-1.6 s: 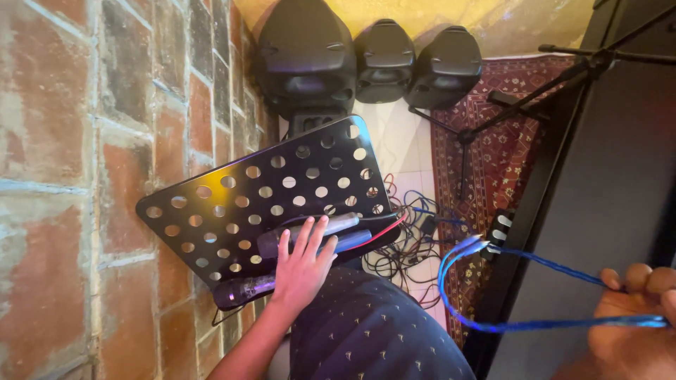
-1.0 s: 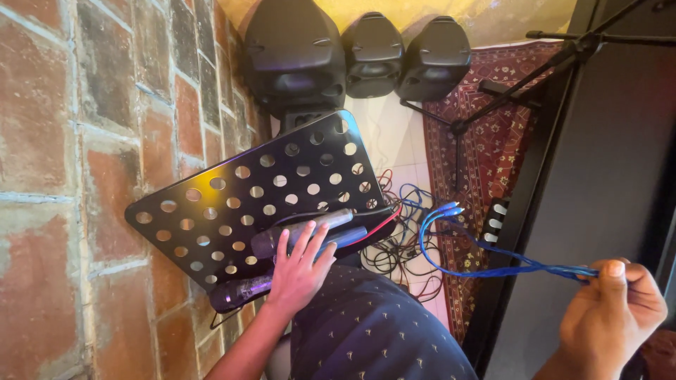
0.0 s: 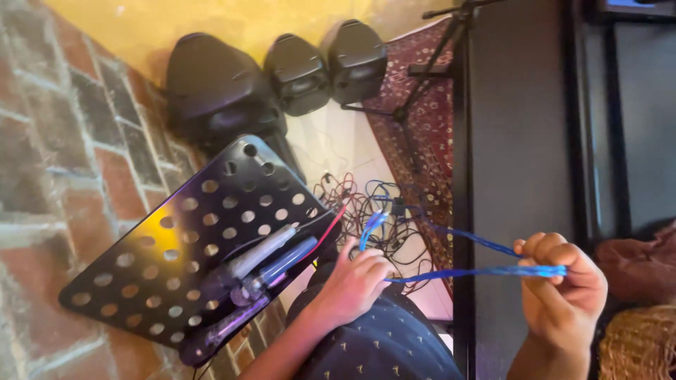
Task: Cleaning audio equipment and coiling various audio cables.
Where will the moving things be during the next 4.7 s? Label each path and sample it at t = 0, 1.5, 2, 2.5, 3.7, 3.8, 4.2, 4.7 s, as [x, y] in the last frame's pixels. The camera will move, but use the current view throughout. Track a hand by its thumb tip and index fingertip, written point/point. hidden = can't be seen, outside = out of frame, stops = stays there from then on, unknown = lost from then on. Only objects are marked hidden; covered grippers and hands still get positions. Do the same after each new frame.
blue audio cable: [454, 273] [423, 283] [370, 250] [389, 255] [417, 274] [423, 289] [396, 270] [372, 270]
left hand: [390, 288]/[390, 272] [411, 334]/[404, 360] [431, 268]/[448, 250] [411, 281]/[392, 270] [437, 315]/[403, 316] [442, 338]/[407, 340] [467, 274]/[460, 274] [410, 257]/[410, 250]
right hand: [524, 272]/[549, 281] [418, 248]/[423, 255] [385, 272]/[380, 270] [434, 255]/[451, 253] [419, 228]/[429, 216] [398, 227]/[411, 222] [398, 270]/[402, 265] [407, 274]/[407, 261]

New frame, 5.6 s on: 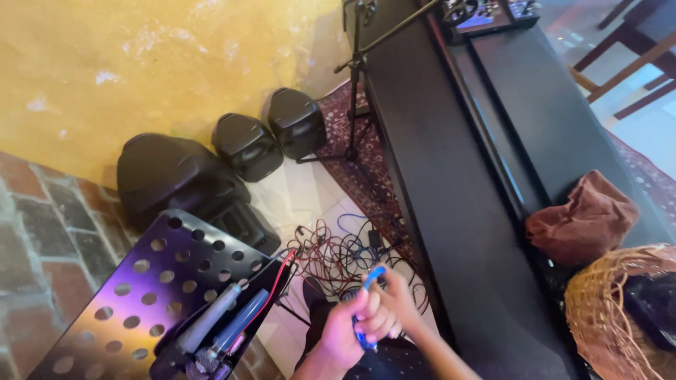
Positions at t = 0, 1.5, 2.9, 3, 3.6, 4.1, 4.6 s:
blue audio cable: [364, 311] [356, 298] [352, 305] [356, 304] [377, 310] [349, 277] [357, 280]
left hand: [358, 289]/[357, 316] [374, 299]/[370, 304] [372, 312]/[366, 283] [378, 308]/[375, 286] [378, 317]/[375, 329] [369, 281]/[366, 271] [376, 288]/[373, 278]
right hand: [367, 282]/[373, 284] [364, 270]/[370, 269] [382, 302]/[378, 298] [382, 301]/[377, 297] [378, 277]/[384, 280] [368, 306]/[361, 290] [382, 282]/[381, 269]

